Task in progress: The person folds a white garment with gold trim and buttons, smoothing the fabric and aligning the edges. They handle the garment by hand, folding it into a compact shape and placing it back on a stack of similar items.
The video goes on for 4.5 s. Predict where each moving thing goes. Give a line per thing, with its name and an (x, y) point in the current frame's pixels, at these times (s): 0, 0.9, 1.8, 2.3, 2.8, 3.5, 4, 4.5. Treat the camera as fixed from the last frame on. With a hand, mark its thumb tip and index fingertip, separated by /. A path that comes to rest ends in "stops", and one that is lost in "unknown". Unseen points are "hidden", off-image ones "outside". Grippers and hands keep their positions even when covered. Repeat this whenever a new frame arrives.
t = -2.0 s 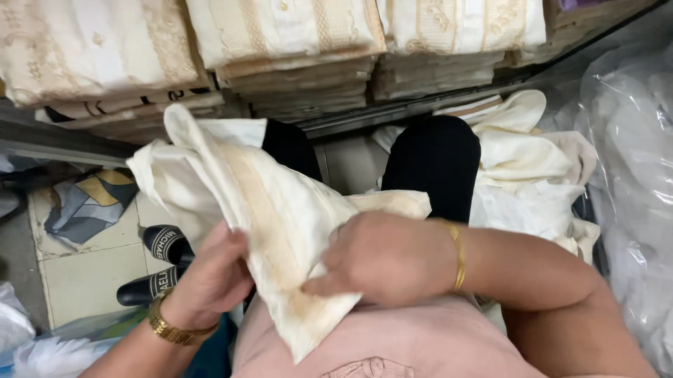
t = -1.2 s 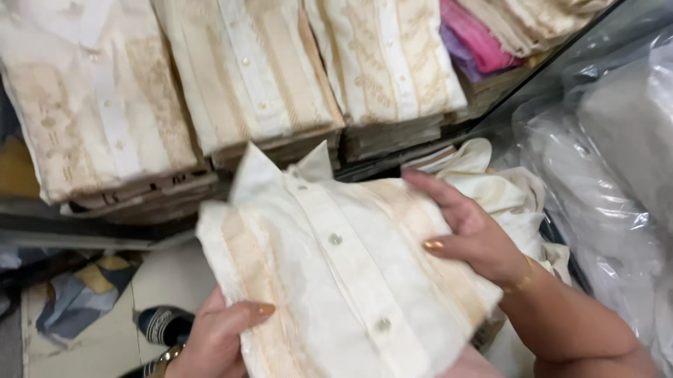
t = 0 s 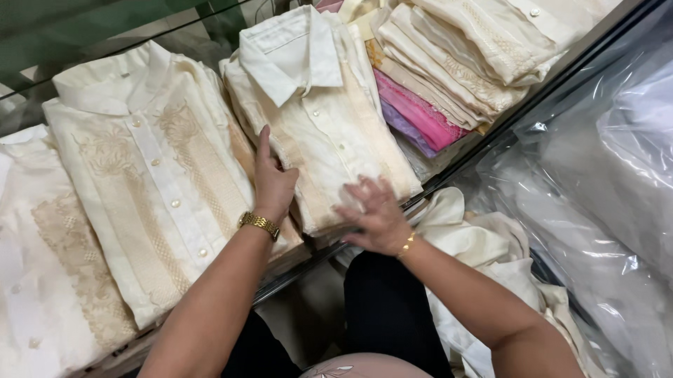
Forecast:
white buttoned garment with gold trim: (463, 233) (463, 233) (463, 233) (463, 233) (450, 246) (464, 279) outside outside
left hand: (297, 183)/(267, 131) (220, 231)/(189, 203) (304, 315)/(313, 297) (296, 328)/(303, 305) (295, 333)/(300, 310) (310, 320)/(315, 293) (352, 347)/(357, 331) outside
right hand: (339, 249)/(332, 216) (336, 222)/(308, 212) (485, 290)/(489, 254) (515, 326)/(532, 298) (412, 295)/(416, 264) (465, 309)/(459, 292) outside outside

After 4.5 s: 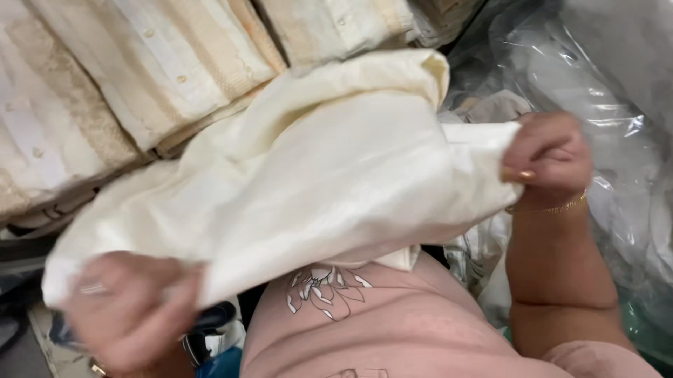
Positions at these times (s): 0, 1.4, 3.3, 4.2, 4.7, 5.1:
white buttoned garment with gold trim: (305, 178) (310, 168) (404, 106) (306, 205) (316, 168) (312, 186)
left hand: (210, 272)/(202, 270) (300, 205)/(281, 157) (169, 105)/(169, 121) (229, 213)/(212, 190) (100, 223)/(98, 220) (179, 227)/(188, 208)
right hand: (510, 183)/(505, 183) (374, 163)/(360, 148) (438, 162)/(450, 149) (347, 142)/(342, 143) unknown

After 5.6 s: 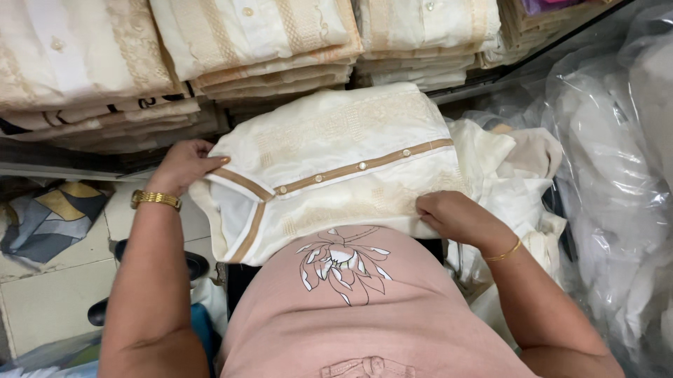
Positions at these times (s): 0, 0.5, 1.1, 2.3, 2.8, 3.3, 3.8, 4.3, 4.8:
white buttoned garment with gold trim: (339, 170) (339, 186) (330, 182) (290, 148) (318, 160) (311, 168) (304, 167) (309, 158) (428, 109)
left hand: (229, 167)/(221, 161) (234, 233)/(233, 231) (205, 200)/(194, 168) (58, 181)/(80, 166) (175, 219)/(173, 193) (159, 221)/(161, 224) (160, 229)/(148, 207) (156, 226)/(173, 208) (295, 142)/(294, 152)
right hand: (423, 224)/(429, 228) (427, 244)/(419, 241) (407, 127)/(411, 115) (446, 106)/(455, 81) (444, 228)/(441, 227) (429, 155)/(429, 134) (436, 146)/(444, 123) (441, 183)/(433, 168) (568, 104)/(560, 93)

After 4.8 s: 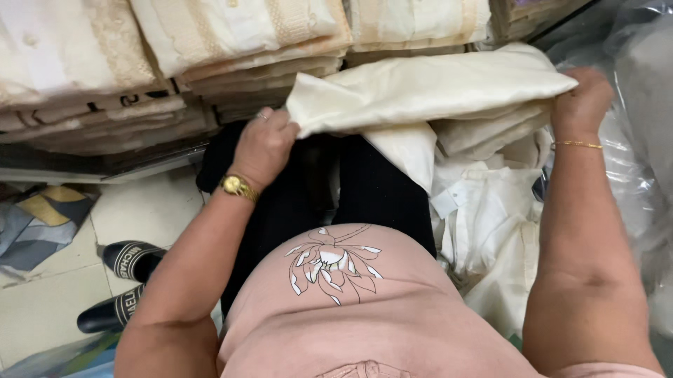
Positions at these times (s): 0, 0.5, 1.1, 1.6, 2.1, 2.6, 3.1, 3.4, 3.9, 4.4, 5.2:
white buttoned garment with gold trim: (421, 97) (297, 115) (355, 81) (318, 173) (320, 182) (326, 182) (324, 181) (319, 182) (310, 185) (304, 186) (332, 169)
left hand: (286, 133)/(285, 143) (113, 153)/(125, 150) (149, 96)/(157, 112) (172, 217)/(178, 223) (218, 237)/(205, 233) (276, 217)/(257, 181) (240, 210)/(209, 179) (228, 149)/(203, 122) (224, 159)/(228, 148) (223, 174)/(234, 165) (215, 192)/(213, 191)
right hand: (559, 89)/(552, 78) (423, 110)/(406, 98) (527, 11)/(519, 6) (463, 198)/(452, 192) (440, 211)/(442, 176) (395, 191)/(406, 156) (453, 144)/(450, 145) (416, 121)/(415, 105) (276, 149)/(261, 142) (294, 148)/(292, 147) (530, 102)/(528, 95)

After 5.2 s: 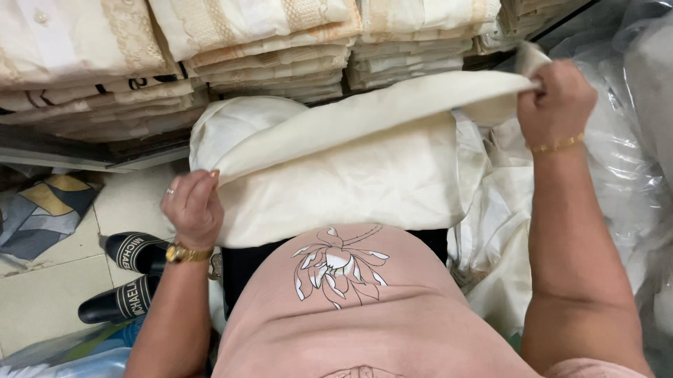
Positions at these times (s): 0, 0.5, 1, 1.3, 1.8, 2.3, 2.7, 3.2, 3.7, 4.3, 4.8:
white buttoned garment with gold trim: (336, 163) (341, 173) (334, 175) (331, 174) (328, 167) (314, 177) (313, 178) (321, 169) (323, 182) (351, 160) (357, 140)
left hand: (219, 183)/(217, 181) (240, 232)/(248, 227) (213, 158)/(208, 144) (262, 121)/(262, 112) (220, 103)/(220, 108) (239, 170)/(240, 185) (229, 165)/(230, 179) (224, 168)/(226, 178) (254, 214)/(255, 220) (322, 98)/(336, 74) (270, 35)/(283, 43)
right hand: (535, 99)/(534, 91) (494, 217)/(497, 214) (411, 161)/(417, 131) (393, 104)/(385, 97) (386, 126)/(387, 117) (311, 135)/(301, 136) (333, 168)/(329, 171) (320, 117)/(321, 114) (312, 159)/(305, 159) (340, 90)/(336, 76) (518, 20)/(517, 23)

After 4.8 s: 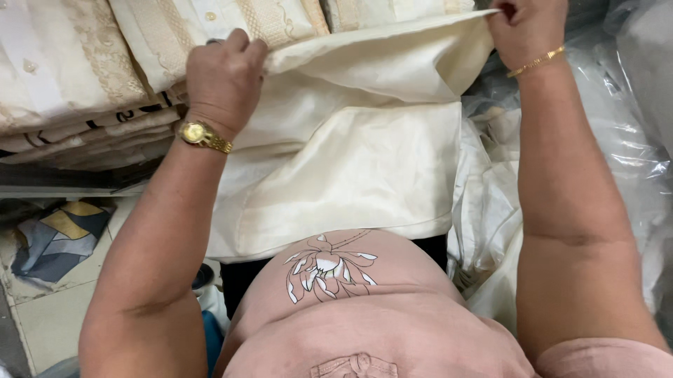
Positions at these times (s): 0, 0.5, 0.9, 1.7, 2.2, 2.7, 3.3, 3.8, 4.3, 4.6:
white buttoned garment with gold trim: (342, 152) (342, 169) (326, 173) (300, 177) (306, 162) (316, 167) (313, 174) (312, 166) (305, 149) (205, 167)
left hand: (245, 61)/(258, 68) (301, 151)/(302, 160) (308, 218)/(310, 202) (322, 221)/(316, 227) (312, 224)/(304, 235) (315, 239)/(315, 238) (312, 240)/(324, 219) (366, 235)/(384, 207) (267, 185)/(283, 130) (194, 206)/(200, 174)
right hand: (493, 20)/(492, 22) (523, 154)/(519, 151) (468, 205)/(463, 196) (301, 131)/(298, 110) (445, 86)/(471, 63) (486, 182)/(496, 168) (466, 191)/(431, 196) (464, 177)/(455, 160) (353, 163)/(362, 144) (241, 229)/(237, 217)

